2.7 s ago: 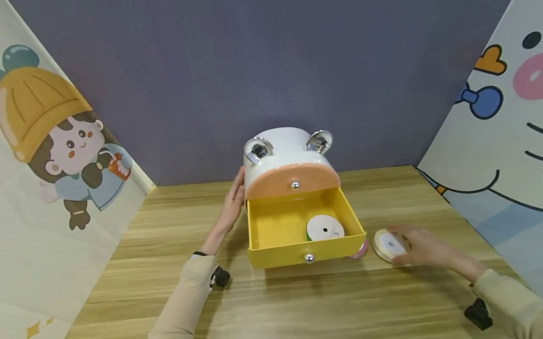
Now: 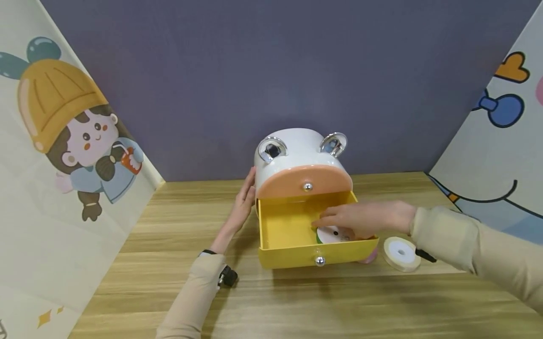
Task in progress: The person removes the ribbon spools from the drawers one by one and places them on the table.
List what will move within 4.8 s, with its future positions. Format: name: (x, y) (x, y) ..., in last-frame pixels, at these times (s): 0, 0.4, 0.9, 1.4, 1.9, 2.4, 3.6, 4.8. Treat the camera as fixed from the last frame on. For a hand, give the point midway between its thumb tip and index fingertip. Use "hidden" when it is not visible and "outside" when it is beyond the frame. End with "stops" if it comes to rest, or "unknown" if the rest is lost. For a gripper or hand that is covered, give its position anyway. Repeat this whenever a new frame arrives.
green ribbon spool: (334, 234) (335, 234) (336, 231) (341, 214) (376, 196) (429, 209) (443, 254) (442, 257)
right hand: (334, 232) (333, 235) (337, 231) (342, 216) (379, 201) (431, 212) (445, 257) (447, 260)

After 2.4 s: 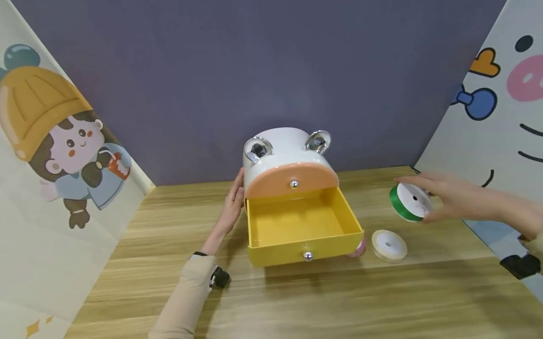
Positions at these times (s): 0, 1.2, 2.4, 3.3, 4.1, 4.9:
green ribbon spool: (411, 202) (426, 244) stops
right hand: (412, 204) (429, 247) (431, 249) (381, 267) (321, 273) (309, 260)

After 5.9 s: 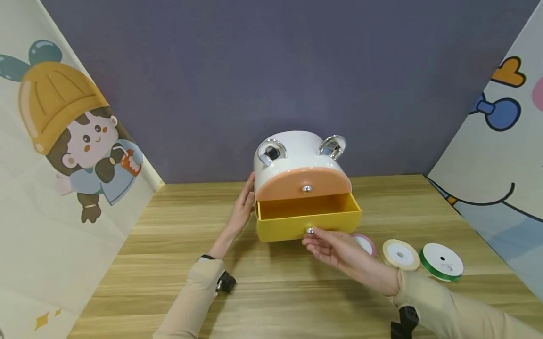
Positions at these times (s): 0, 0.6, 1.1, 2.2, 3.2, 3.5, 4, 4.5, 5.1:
yellow drawer: (308, 219) (304, 210) stops
gray-green drawer: hidden (296, 229) (296, 229) (300, 227) (303, 233) (304, 237) (305, 244) stops
right hand: (312, 234) (306, 217) (306, 214) (302, 232) (303, 249) (304, 257) (306, 270) (307, 275) (312, 258)

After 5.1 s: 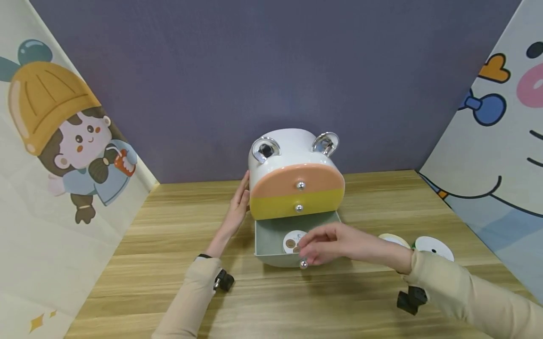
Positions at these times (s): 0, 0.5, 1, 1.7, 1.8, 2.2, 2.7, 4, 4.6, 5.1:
white spool with brown ribbon: (297, 243) (297, 243) (297, 243) (296, 241) (298, 240) (305, 239) (330, 238) (379, 290) (376, 289) (373, 288)
right hand: (306, 253) (305, 240) (302, 240) (301, 241) (303, 240) (309, 238) (334, 237) (376, 296) (374, 298) (356, 294)

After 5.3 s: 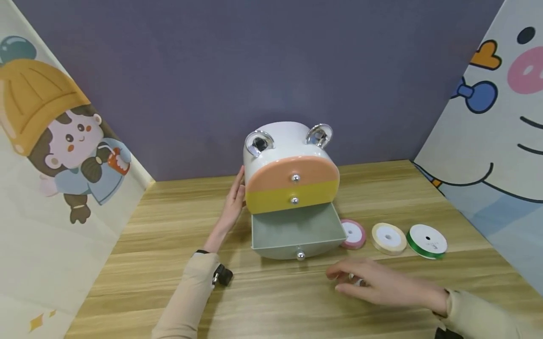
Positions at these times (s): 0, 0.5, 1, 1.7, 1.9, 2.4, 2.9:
gray-green drawer: (298, 234) (298, 234) (296, 232) (295, 223) (295, 221) (293, 216) (292, 215)
right hand: (336, 283) (305, 265) (297, 260) (296, 241) (295, 236) (294, 226) (292, 223)

